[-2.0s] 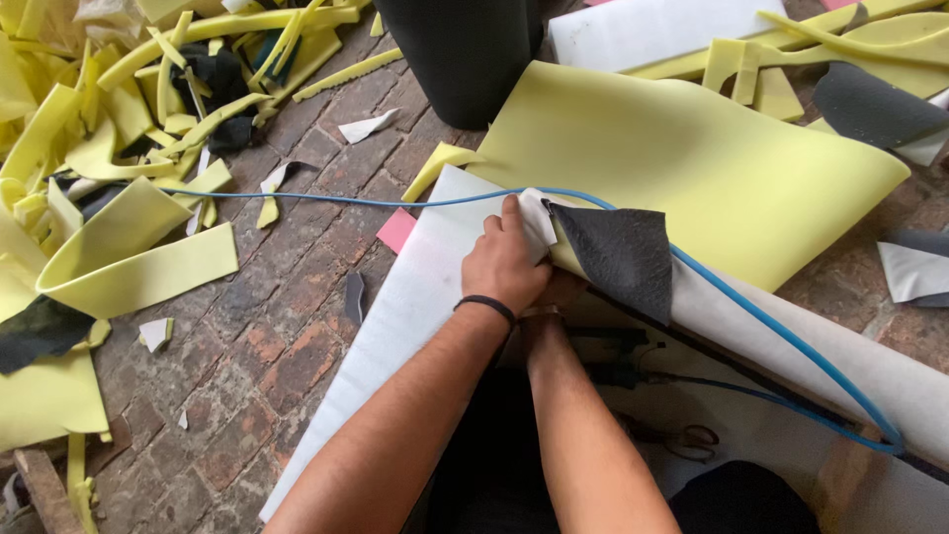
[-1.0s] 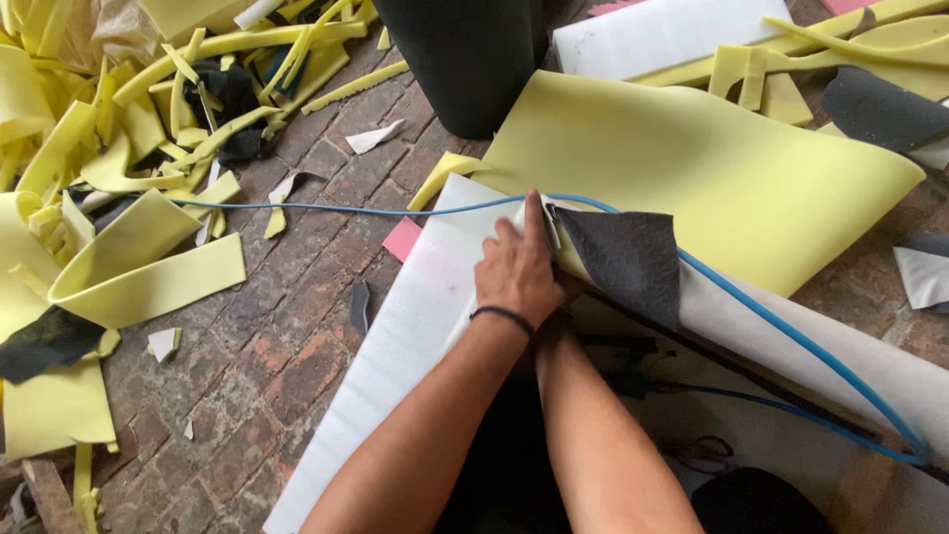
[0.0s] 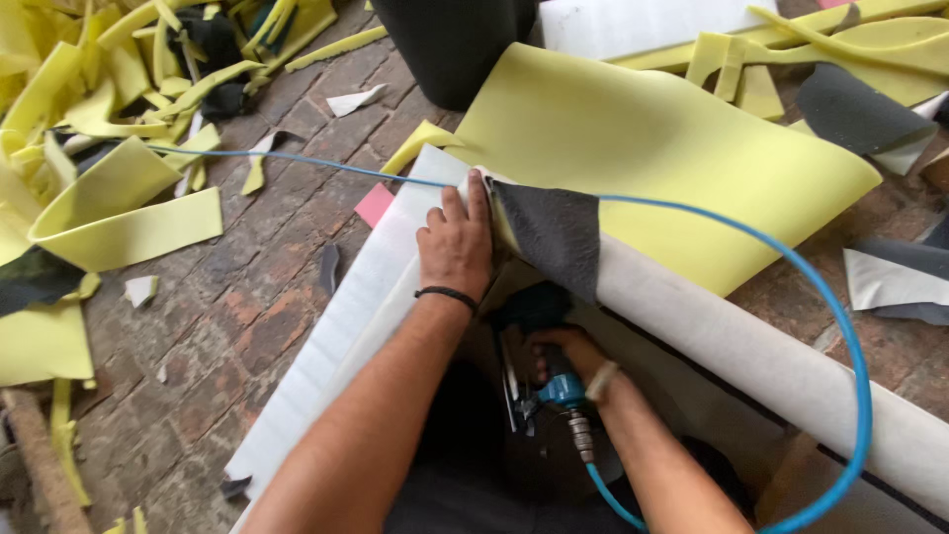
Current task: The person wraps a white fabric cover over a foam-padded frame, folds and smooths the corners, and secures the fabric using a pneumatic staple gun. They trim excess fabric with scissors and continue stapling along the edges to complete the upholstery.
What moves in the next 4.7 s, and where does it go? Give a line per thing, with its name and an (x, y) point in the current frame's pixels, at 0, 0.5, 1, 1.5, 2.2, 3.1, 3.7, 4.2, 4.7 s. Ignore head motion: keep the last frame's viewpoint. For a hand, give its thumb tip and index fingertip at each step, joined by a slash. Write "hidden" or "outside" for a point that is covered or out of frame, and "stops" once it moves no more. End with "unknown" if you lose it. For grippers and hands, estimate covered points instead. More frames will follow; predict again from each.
blue pneumatic staple gun: (540, 360) (522, 317) (520, 320) (515, 345) (487, 356) (537, 368) (547, 365) stops
white fabric cover with grey underside: (507, 225) (503, 225) (503, 228) (498, 236) (498, 230) (502, 228) (507, 221) (494, 207) (490, 199)
blue air hose: (660, 203) (621, 220) (613, 226) (618, 237) (613, 233) (560, 183) (417, 134) stops
left hand: (481, 228)/(473, 164) (468, 228)/(469, 173) (469, 237)/(469, 175) (446, 295)/(436, 224) (354, 334)/(369, 354) (412, 385)/(362, 318) (495, 180)/(510, 176) (488, 176)/(508, 173) (462, 180)/(486, 169)
right hand: (536, 330)/(533, 344) (536, 301)/(525, 312) (531, 289)/(529, 309) (520, 317)/(505, 328) (495, 324)/(489, 346) (538, 363)/(545, 338) (497, 200)/(517, 166) (492, 173)/(495, 173) (499, 210)/(506, 186)

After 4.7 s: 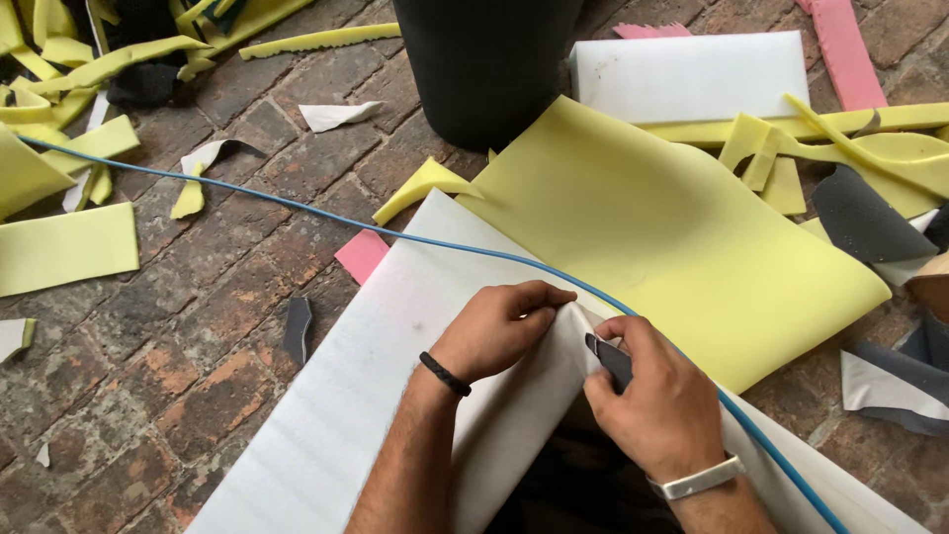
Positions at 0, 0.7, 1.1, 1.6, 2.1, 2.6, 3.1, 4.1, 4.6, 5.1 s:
left hand: (545, 313)/(569, 297) (550, 320)/(559, 302) (552, 301)/(560, 292) (556, 307)/(571, 296) (556, 305)/(572, 296) (556, 306)/(574, 296) (555, 305)/(575, 293) (557, 307)/(567, 295) (564, 308)/(563, 287) (580, 348)/(578, 287)
right hand: (596, 364)/(603, 332) (592, 305)/(592, 295) (588, 332)/(572, 319) (572, 392)/(576, 379) (530, 409)/(585, 357) (536, 398)/(594, 338) (634, 355)/(602, 341) (547, 336)/(574, 356) (567, 351)/(591, 389) (574, 369)/(589, 382)

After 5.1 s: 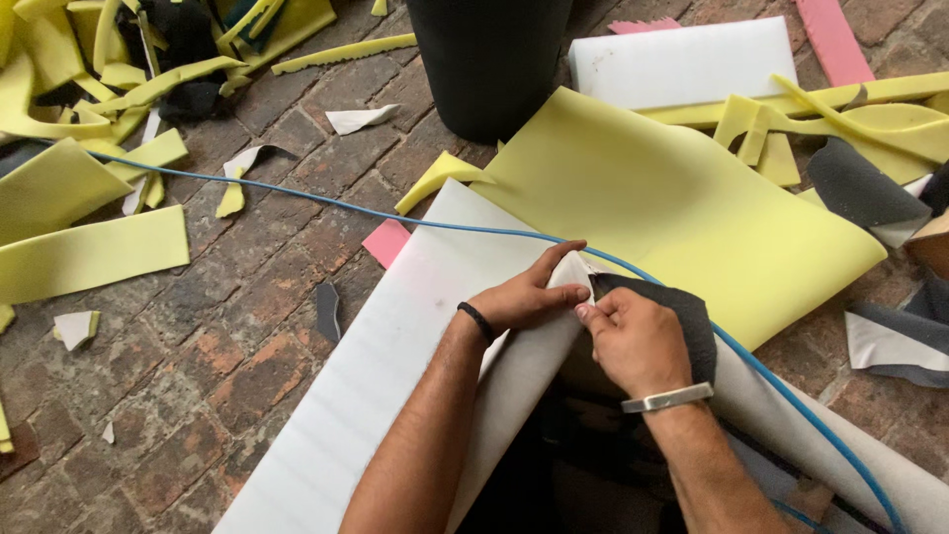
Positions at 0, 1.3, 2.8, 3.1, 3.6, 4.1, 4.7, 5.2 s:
blue pneumatic staple gun: (596, 430) (587, 425) (652, 362) (665, 380) (666, 394) (637, 420) (666, 493) (616, 422)
white fabric cover with grey underside: (581, 303) (600, 306) (600, 311) (590, 317) (595, 301) (593, 306) (609, 303) (605, 306)
blue air hose: (611, 258) (611, 258) (543, 259) (539, 268) (499, 265) (511, 264) (670, 268) (638, 228)
left hand: (585, 295)/(582, 248) (614, 313)/(564, 234) (615, 346)/(559, 242) (567, 349)/(589, 274) (602, 293)/(591, 235) (611, 291)/(598, 245) (605, 296)/(583, 237) (612, 312)/(588, 230)
right hand: (580, 310)/(594, 323) (563, 444)/(555, 417) (664, 370)/(692, 368) (668, 362)/(688, 358) (663, 369)/(679, 364) (649, 381)/(662, 387) (657, 461)/(684, 466) (604, 424)/(595, 395)

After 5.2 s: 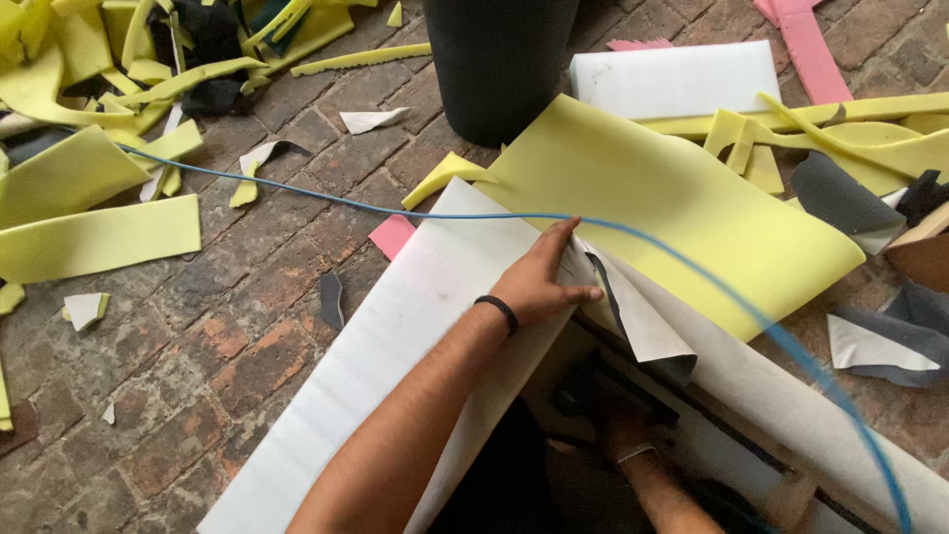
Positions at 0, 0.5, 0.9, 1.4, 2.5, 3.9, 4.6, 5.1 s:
large metal scissors: (586, 448) (586, 448) (586, 448) (586, 448) (586, 448) (586, 448) (586, 448) (647, 475)
white fabric cover with grey underside: (596, 285) (583, 294) (569, 282) (568, 289) (584, 289) stops
blue air hose: (630, 230) (636, 263) stops
left hand: (602, 289)/(582, 215) (589, 280)/(590, 272) (529, 321)/(548, 304) (550, 354)/(558, 284) (592, 273)/(591, 242) (587, 307)/(566, 299) (578, 309)/(566, 305) (582, 308)/(567, 307)
right hand: (595, 414)/(587, 387) (594, 304)/(610, 280) (579, 335)/(585, 293) (574, 344)/(576, 300) (626, 328)/(629, 296) (649, 463)/(647, 455) (624, 478)/(628, 476) (647, 501)/(653, 499)

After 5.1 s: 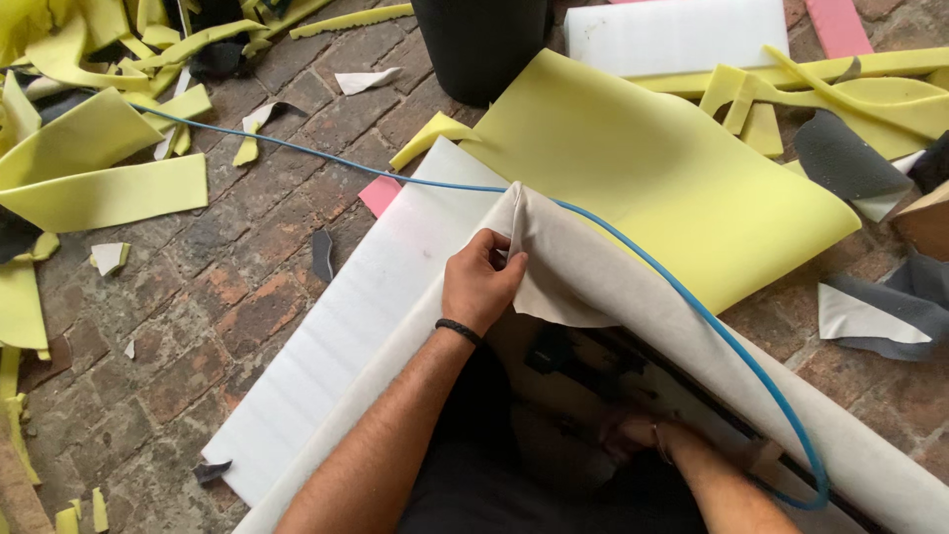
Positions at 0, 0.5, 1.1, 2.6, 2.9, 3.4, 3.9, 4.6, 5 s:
large metal scissors: (596, 427) (626, 426) (638, 316) (645, 318) (592, 353) (553, 387) (540, 391) (511, 399) (511, 399)
left hand: (520, 257)/(509, 256) (524, 262)/(508, 259) (535, 277)/(538, 262) (531, 292)/(541, 268) (503, 287)/(507, 262) (465, 325)/(444, 250) (479, 277)/(455, 227) (523, 192)/(534, 189) (524, 204)/(540, 195)
right hand: (602, 455)/(612, 455) (672, 485)/(684, 457) (651, 373)/(688, 386) (654, 384)/(686, 401) (581, 416)/(601, 433) (571, 426)/(571, 414) (534, 380)/(546, 346) (555, 229)/(549, 231) (551, 220)/(540, 215)

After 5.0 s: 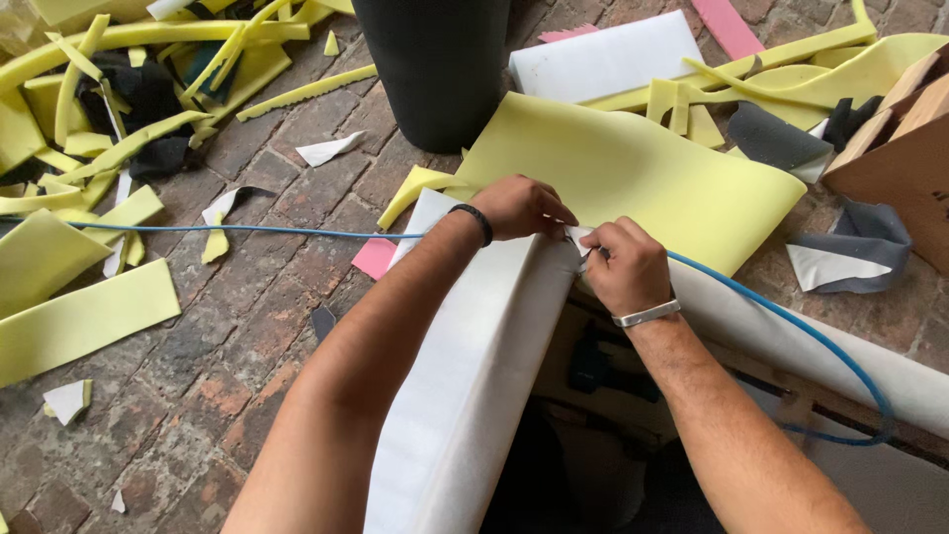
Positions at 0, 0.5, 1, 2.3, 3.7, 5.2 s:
white fabric cover with grey underside: (575, 260) (578, 259) (557, 273) (576, 267) (571, 264) (555, 269)
left hand: (560, 235)/(573, 223) (563, 234)/(569, 223) (525, 224)/(534, 209) (583, 331)/(573, 323) (571, 302)/(563, 302) (546, 271)/(548, 257)
right hand: (600, 244)/(590, 242) (582, 254)/(597, 252) (577, 283)/(578, 268) (603, 276)/(584, 272) (596, 275)/(573, 251) (567, 310)/(551, 314)

